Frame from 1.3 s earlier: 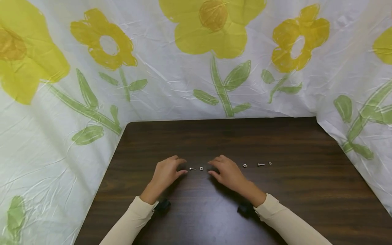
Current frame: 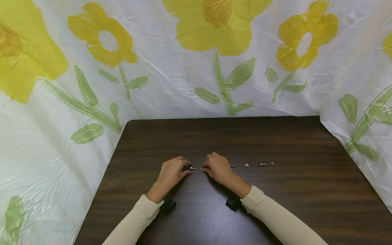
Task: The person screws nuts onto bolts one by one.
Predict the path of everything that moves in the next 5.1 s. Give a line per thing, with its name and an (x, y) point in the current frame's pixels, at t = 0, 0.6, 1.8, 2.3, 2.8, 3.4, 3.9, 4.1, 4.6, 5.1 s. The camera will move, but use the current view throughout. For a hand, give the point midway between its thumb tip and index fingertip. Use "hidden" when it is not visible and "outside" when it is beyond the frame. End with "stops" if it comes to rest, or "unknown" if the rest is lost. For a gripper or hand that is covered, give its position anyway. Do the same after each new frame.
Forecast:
small silver bolt: (194, 168) (194, 168) (194, 169) (200, 170) (212, 156) (223, 151) (224, 149) (226, 147) stops
small silver hex nut: (203, 168) (203, 168) (217, 153) (223, 152) (226, 151) (226, 150) (227, 148) (229, 146) stops
left hand: (189, 169) (189, 170) (190, 170) (195, 171) (207, 157) (218, 151) (219, 150) (220, 148) stops
right hand: (199, 169) (199, 169) (215, 156) (220, 154) (222, 153) (223, 152) (224, 150) (224, 148) (226, 147) (227, 146)

